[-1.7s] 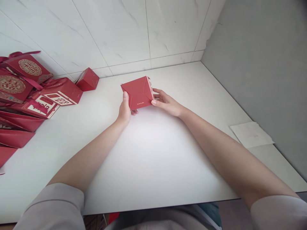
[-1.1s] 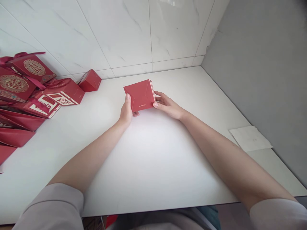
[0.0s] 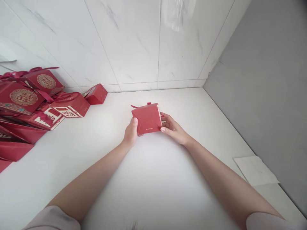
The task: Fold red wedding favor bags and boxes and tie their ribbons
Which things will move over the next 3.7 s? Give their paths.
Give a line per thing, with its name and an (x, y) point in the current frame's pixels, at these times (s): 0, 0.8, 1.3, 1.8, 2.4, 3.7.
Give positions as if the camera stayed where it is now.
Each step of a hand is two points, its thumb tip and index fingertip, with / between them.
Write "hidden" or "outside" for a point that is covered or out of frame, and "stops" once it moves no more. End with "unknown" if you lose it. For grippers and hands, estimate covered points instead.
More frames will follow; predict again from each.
red favor box with ribbon bow: (147, 119) (152, 120) (151, 119) (155, 116) (150, 119) (156, 121)
left hand: (135, 117)/(143, 123) (138, 122)/(144, 118) (137, 118)/(146, 123) (141, 118)/(136, 110) (144, 119)/(137, 109) (148, 127)/(147, 110)
right hand: (160, 128)/(158, 112) (164, 132)/(157, 114) (164, 125)/(158, 112) (161, 125)/(157, 117) (155, 130)/(155, 111) (167, 122)/(160, 113)

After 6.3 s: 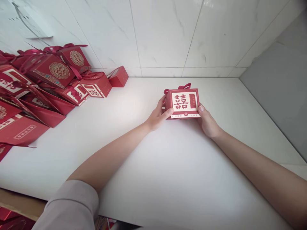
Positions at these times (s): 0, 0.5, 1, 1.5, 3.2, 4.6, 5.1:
red favor box with ribbon bow: (183, 103) (184, 104) (183, 104) (182, 110) (171, 107) (180, 103) (182, 102)
left hand: (173, 108)/(168, 94) (174, 108)/(168, 93) (173, 110)/(168, 94) (176, 129)/(166, 91) (156, 97)/(170, 102) (165, 100)/(169, 99) (169, 103)/(168, 98)
right hand: (198, 105)/(185, 101) (199, 105)/(185, 101) (197, 107)/(185, 101) (181, 128)/(190, 94) (178, 129)/(188, 98) (179, 119)/(179, 106) (181, 117)/(180, 110)

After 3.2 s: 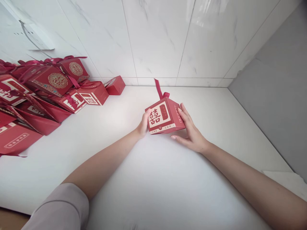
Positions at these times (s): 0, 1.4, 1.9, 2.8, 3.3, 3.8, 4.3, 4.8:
red favor box with ribbon bow: (164, 116) (173, 112) stops
left hand: (151, 107)/(164, 111) (158, 110)/(163, 108) (162, 112)/(162, 107) stops
right hand: (172, 137)/(179, 108) (173, 128)/(173, 114) (174, 126)/(174, 118) (175, 126)/(174, 119) (173, 126)/(173, 120) stops

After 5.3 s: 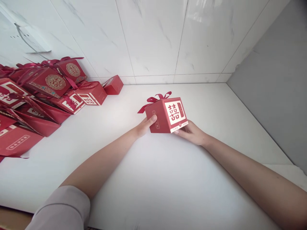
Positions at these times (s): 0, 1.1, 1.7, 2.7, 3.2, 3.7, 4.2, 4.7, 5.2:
left hand: (155, 115)/(168, 112) (156, 110)/(168, 111) (155, 110)/(168, 111) (156, 110)/(167, 111) (165, 127)/(150, 94) (165, 133)/(161, 105) (169, 134)/(160, 105) (169, 133)/(161, 104) (168, 129)/(161, 104)
right hand: (173, 130)/(165, 122) (174, 128)/(165, 121) (175, 127)/(165, 120) (175, 128)/(165, 120) (173, 134)/(174, 103) (170, 133)/(178, 100) (170, 133)/(175, 103) (170, 133)/(173, 105) (170, 128)/(172, 104)

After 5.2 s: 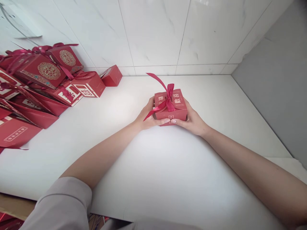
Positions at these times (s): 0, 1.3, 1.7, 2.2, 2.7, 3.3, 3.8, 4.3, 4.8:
right hand: (170, 121)/(173, 96) (171, 121)/(172, 96) (170, 120)/(172, 95) (171, 120)/(173, 94) (171, 120)/(173, 94) (170, 120)/(173, 94) (171, 120)/(174, 94) (171, 121)/(173, 94) (171, 128)/(178, 93)

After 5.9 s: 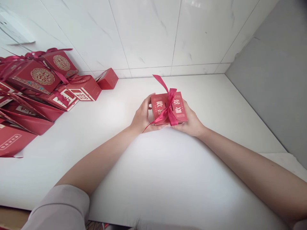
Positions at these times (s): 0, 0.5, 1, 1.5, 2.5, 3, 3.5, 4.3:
red favor box with ribbon bow: (168, 109) (167, 107) (166, 107) (165, 106) (166, 106) (167, 107) (158, 106) (160, 108)
left hand: (165, 129)/(155, 94) (165, 123)/(157, 95) (165, 120)/(159, 97) (165, 119)/(159, 97) (165, 119)/(161, 98) (165, 124)/(155, 93) (142, 103)/(159, 100) (147, 104)/(161, 103)
right hand: (167, 128)/(172, 96) (166, 124)/(167, 99) (166, 122)/(169, 98) (166, 121)/(168, 99) (167, 121)/(168, 100) (165, 125)/(164, 104) (170, 124)/(172, 94) (167, 125)/(169, 106)

